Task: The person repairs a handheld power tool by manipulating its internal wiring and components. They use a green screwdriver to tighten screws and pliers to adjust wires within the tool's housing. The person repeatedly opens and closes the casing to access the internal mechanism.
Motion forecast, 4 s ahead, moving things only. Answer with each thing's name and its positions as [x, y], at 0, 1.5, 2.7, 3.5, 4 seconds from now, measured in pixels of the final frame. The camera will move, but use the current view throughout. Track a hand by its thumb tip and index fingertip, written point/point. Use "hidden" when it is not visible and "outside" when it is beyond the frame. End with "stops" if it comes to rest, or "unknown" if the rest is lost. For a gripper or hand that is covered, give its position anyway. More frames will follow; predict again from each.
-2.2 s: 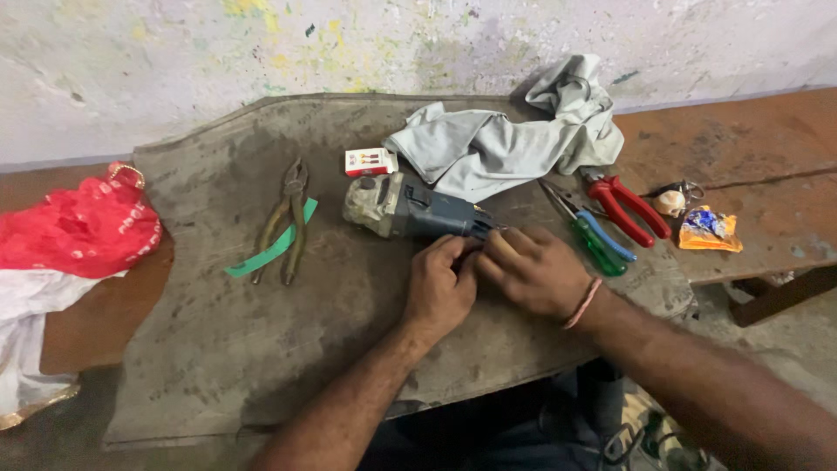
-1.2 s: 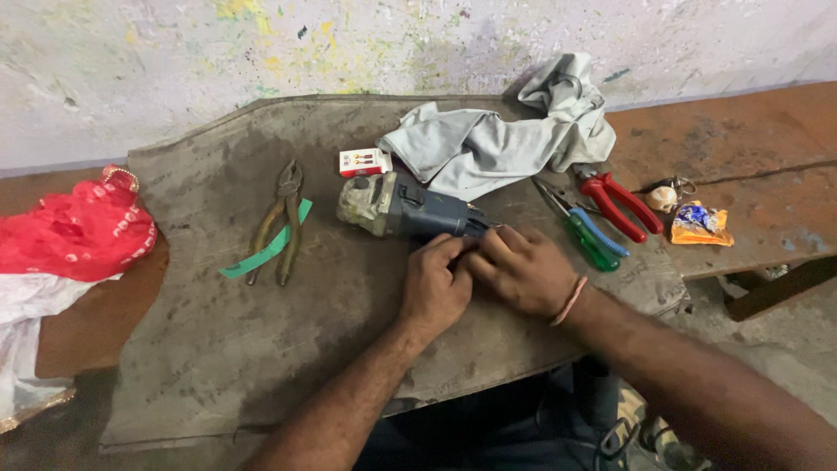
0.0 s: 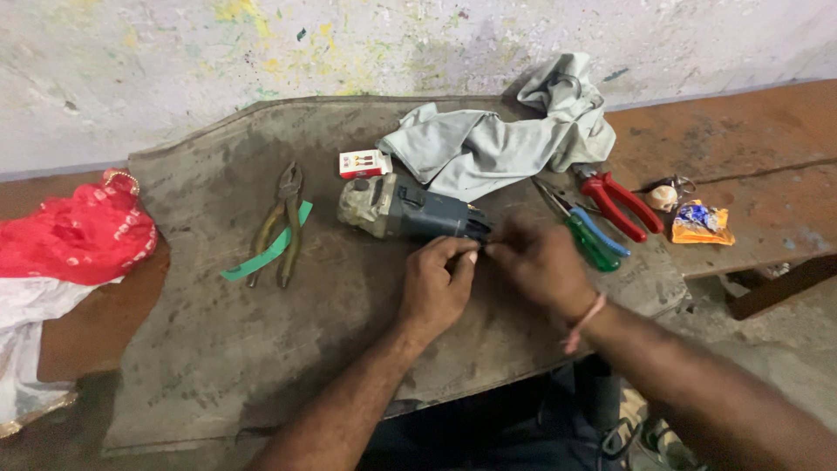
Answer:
left hand: [472, 251]/[474, 244] [481, 247]/[488, 234] [483, 237]/[484, 224] [483, 234]/[477, 226] [483, 235]/[476, 229]
right hand: [492, 248]/[499, 237] [476, 272]/[484, 265] [554, 241]/[559, 234] [504, 246]/[509, 238] [509, 241]/[517, 236]

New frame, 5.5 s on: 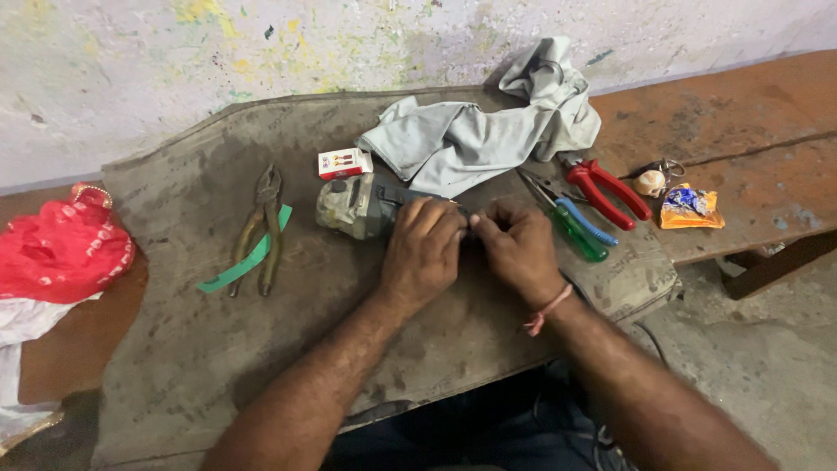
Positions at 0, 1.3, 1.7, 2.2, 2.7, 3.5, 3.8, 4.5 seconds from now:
right hand: [478, 218]/[484, 227] [518, 202]/[519, 190] [488, 245]/[480, 231] [484, 234]/[492, 224] [514, 225]/[511, 208] [482, 229]/[489, 224] [477, 224]/[489, 227] [481, 222]/[486, 215]

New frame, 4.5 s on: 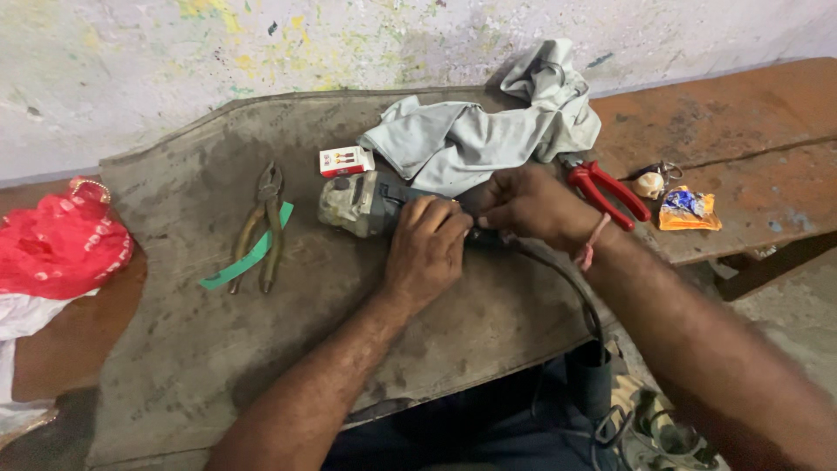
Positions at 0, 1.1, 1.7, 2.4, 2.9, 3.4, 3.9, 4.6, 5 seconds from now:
right hand: [482, 223]/[487, 215] [479, 215]/[498, 211] [488, 242]/[488, 225] [485, 244]/[491, 229] [490, 236]/[496, 224] [485, 236]/[492, 226] [482, 238]/[488, 223] [481, 235]/[484, 225] [488, 230]/[489, 223]

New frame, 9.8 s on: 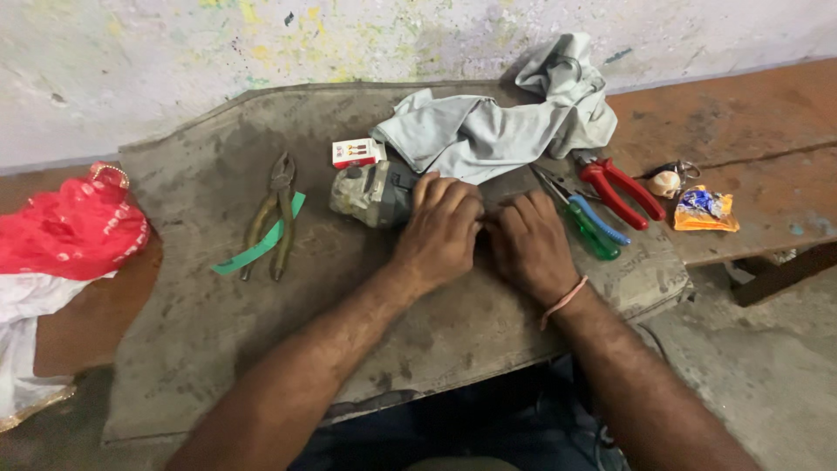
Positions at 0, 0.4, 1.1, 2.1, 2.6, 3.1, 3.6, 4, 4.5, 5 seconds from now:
right hand: [491, 229]/[494, 217] [488, 231]/[493, 220] [492, 227]/[494, 219] [503, 231]/[506, 219] [504, 230]/[508, 222] [507, 230]/[514, 224] [486, 232]/[486, 216] [485, 234]/[491, 221] [488, 225]/[492, 216] [498, 234]/[503, 218]

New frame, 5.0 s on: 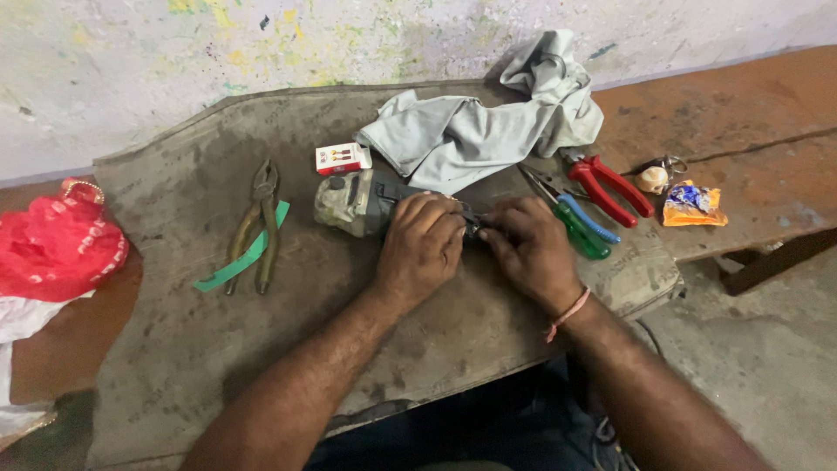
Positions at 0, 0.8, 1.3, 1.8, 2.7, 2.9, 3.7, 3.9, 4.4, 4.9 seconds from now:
left hand: [461, 228]/[460, 222] [456, 236]/[466, 221] [448, 248]/[465, 224] [450, 251]/[465, 225] [463, 257]/[467, 224] stops
right hand: [486, 235]/[490, 220] [493, 229]/[500, 221] [497, 230]/[504, 225] [496, 233]/[503, 225] [499, 233]/[493, 225] [496, 235]/[494, 225] [495, 236]/[492, 224] [495, 236]/[493, 225] [493, 235]/[493, 225] [565, 242]/[588, 215]

